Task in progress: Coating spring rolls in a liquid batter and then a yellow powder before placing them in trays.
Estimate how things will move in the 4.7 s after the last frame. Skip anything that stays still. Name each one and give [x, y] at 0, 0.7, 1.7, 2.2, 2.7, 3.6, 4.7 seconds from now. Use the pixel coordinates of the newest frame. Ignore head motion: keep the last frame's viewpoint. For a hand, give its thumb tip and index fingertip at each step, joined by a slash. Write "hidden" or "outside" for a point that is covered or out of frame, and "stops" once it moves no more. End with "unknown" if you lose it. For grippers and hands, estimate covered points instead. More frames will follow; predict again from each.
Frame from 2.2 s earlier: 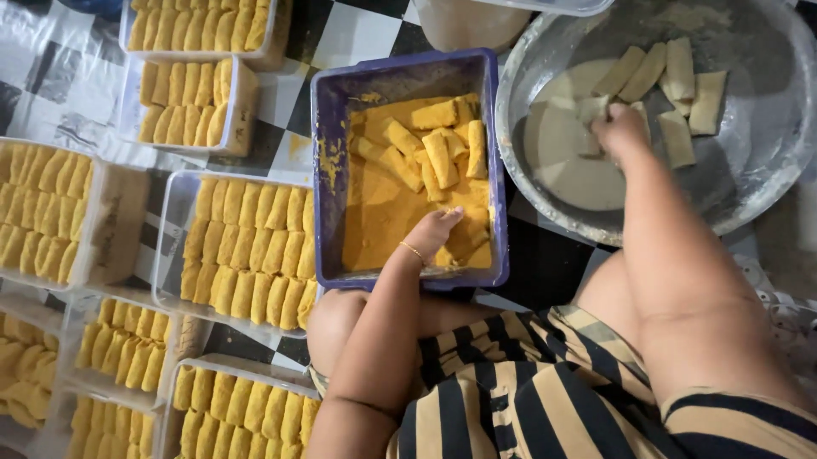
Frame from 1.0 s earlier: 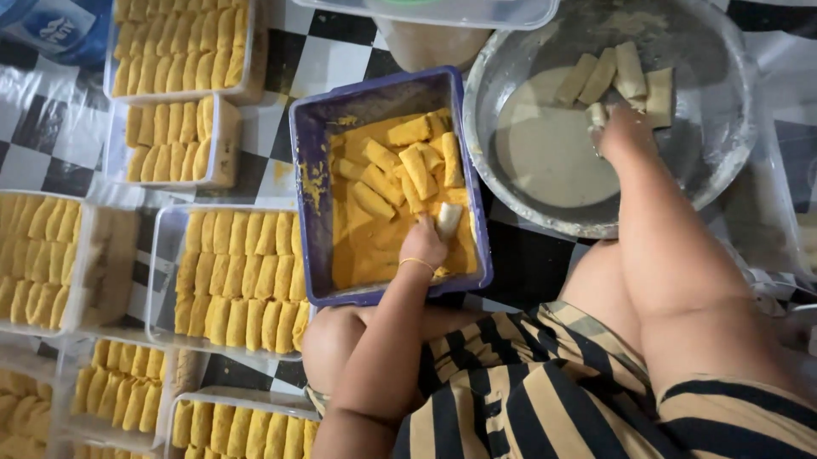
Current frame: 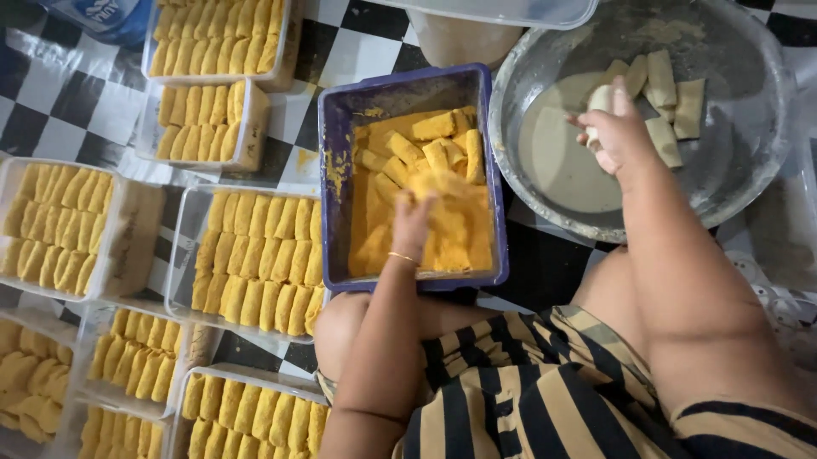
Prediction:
spring roll: [437, 185] [437, 164] hidden hidden hidden hidden hidden
spring roll: [599, 110] [461, 222] [434, 169] hidden hidden hidden hidden
spring roll: [664, 142] hidden [638, 115] [464, 238] [466, 239] [458, 204] hidden
spring roll: [614, 73] [614, 73] [614, 73] [614, 73] [608, 71] [607, 119] [470, 220]
left hand: [438, 200]/[428, 195] [463, 234]/[451, 222] [451, 202]/[445, 192] [451, 202]/[447, 229] [467, 222]/[446, 231] [459, 217]/[454, 207] [472, 236]/[455, 232]
right hand: [583, 120]/[613, 82] [635, 122]/[645, 111] [618, 105]/[624, 105] [489, 183]/[483, 180] [586, 89]/[605, 69] [605, 122]/[614, 117] [624, 90]/[638, 70]

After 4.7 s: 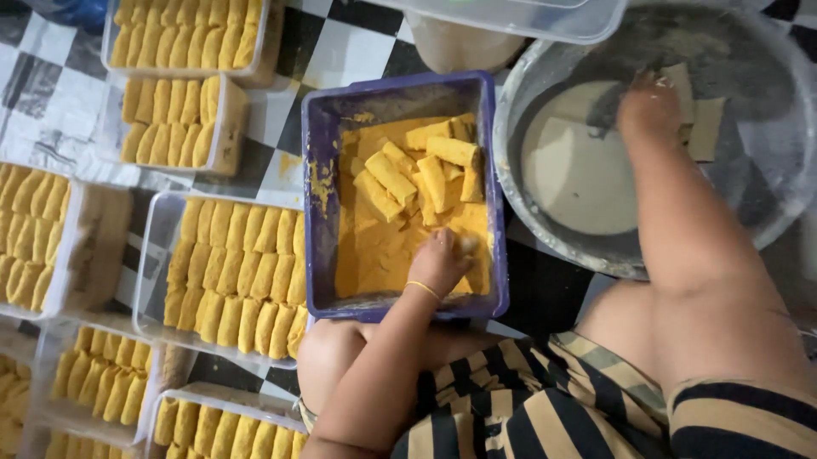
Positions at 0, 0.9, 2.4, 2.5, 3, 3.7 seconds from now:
spring roll: [467, 245] [436, 205] hidden hidden hidden hidden
spring roll: [645, 84] [619, 148] [473, 259] [473, 258] hidden hidden
spring roll: [680, 92] [680, 92] [615, 147] [603, 155] [614, 141] [464, 245]
spring roll: [678, 125] [678, 125] [678, 125] [678, 125] [678, 125] [665, 102]
left hand: [468, 256]/[450, 250] [445, 222]/[440, 214] [482, 272]/[462, 277] [483, 262]/[466, 264] [482, 272]/[471, 243] [473, 257]/[449, 242]
right hand: [630, 100]/[645, 79] [606, 148]/[607, 137] [617, 153]/[626, 133] [605, 169]/[614, 146] [588, 142]/[598, 112] [648, 121]/[665, 103]

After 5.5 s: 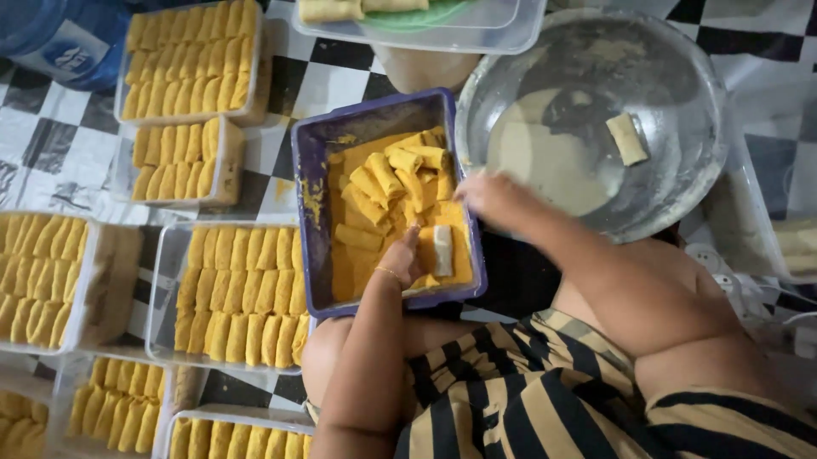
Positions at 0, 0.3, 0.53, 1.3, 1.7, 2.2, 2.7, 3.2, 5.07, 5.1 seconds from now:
spring roll: [443, 250] [436, 242] [415, 243] [377, 220] [359, 232] [359, 232] [359, 232] [359, 232] hidden hidden
spring roll: [627, 139] [618, 131] [584, 148] [576, 139] [453, 269] [433, 238] [433, 254] [421, 249] [372, 232] [349, 231]
left hand: [428, 226]/[422, 240] [444, 248]/[427, 238] [427, 235]/[408, 243] [398, 228]/[378, 227] [449, 264]/[435, 256] [441, 241]/[423, 236] [439, 227]/[437, 233] [366, 247]/[375, 241] [377, 237]/[363, 220] [358, 244]/[346, 230]
right hand: [474, 200]/[462, 191] [613, 145]/[626, 128] [572, 164]/[590, 144] [550, 135]/[559, 127] [463, 252]/[453, 248] [543, 157]/[543, 151] [545, 167]/[542, 161] [542, 166]/[541, 162] [550, 160]/[549, 154] [550, 160]/[549, 154]

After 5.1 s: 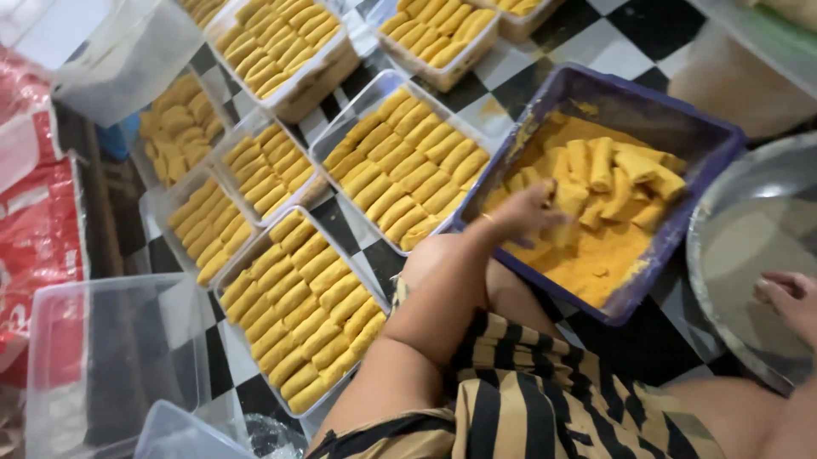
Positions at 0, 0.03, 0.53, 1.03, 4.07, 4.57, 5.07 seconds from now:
spring roll: [567, 207] [553, 191] [356, 145] hidden hidden hidden hidden
spring roll: hidden hidden [546, 180] [546, 180] [511, 180] [356, 154] hidden
left hand: [570, 214]/[560, 191] [551, 206]/[541, 187] [354, 140]/[351, 145] [403, 137]/[391, 119] [520, 183]/[515, 161] [360, 154]/[352, 138] [501, 143]/[506, 136]

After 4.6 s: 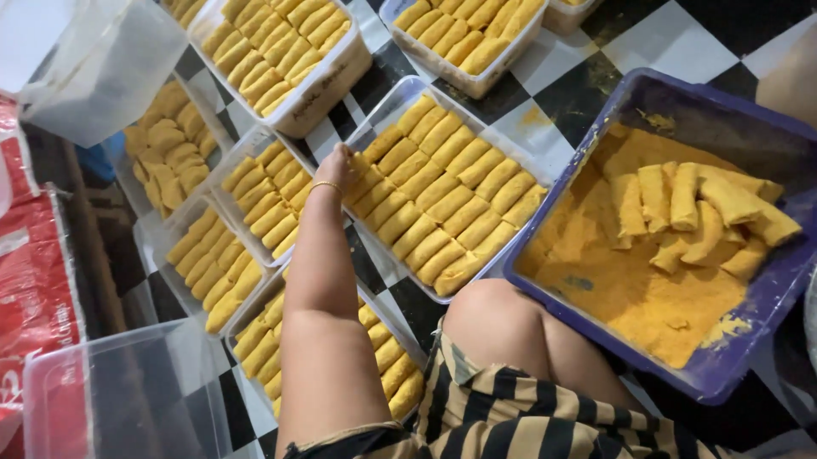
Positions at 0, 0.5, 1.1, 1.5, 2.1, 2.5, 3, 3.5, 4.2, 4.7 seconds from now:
spring roll: [629, 205] [629, 205] [642, 245] [475, 218] [497, 214] hidden hidden hidden hidden hidden
spring roll: hidden hidden hidden [604, 234] [604, 234] [621, 242] [597, 240] [470, 228] hidden hidden
spring roll: [654, 198] [654, 198] [654, 198] [654, 198] [654, 198] [654, 198] [654, 198] [654, 198] [645, 195] [502, 162]
left hand: [361, 171]/[351, 153] [523, 169]/[528, 159] [610, 228]/[602, 186] [477, 204]/[469, 179] [498, 205]/[500, 203] [624, 241]/[597, 230] [590, 234]/[592, 214] [472, 224]/[465, 225] [653, 207]/[628, 191] [501, 166]/[492, 139]

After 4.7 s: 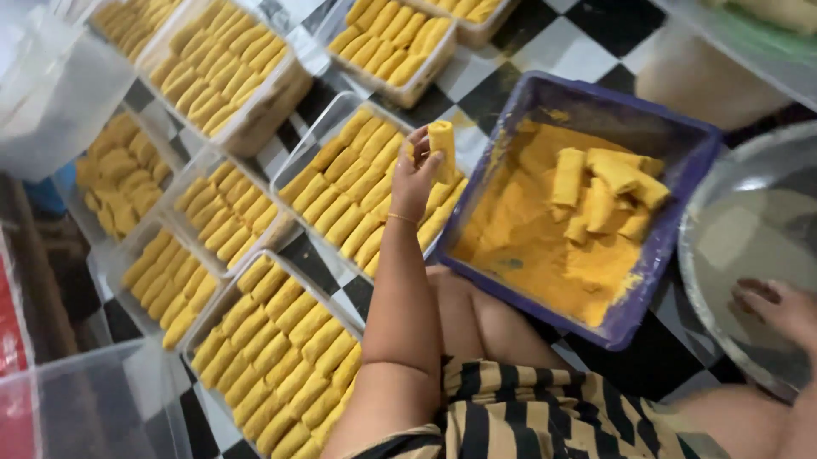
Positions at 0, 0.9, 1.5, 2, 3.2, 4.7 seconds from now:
spring roll: [567, 177] [567, 177] [539, 171] [441, 182] hidden hidden
spring roll: hidden hidden hidden [558, 195] [570, 194] [398, 207]
left hand: [441, 155]/[432, 132] [481, 152]/[484, 139] [535, 174]/[531, 147] [441, 183]/[440, 171] [577, 201]/[562, 184] [406, 202]/[397, 201]
right hand: [737, 290]/[740, 285] [739, 288]/[743, 283] [731, 288]/[748, 292] [754, 303]/[747, 293] [740, 293]/[748, 283] [727, 290]/[731, 287]

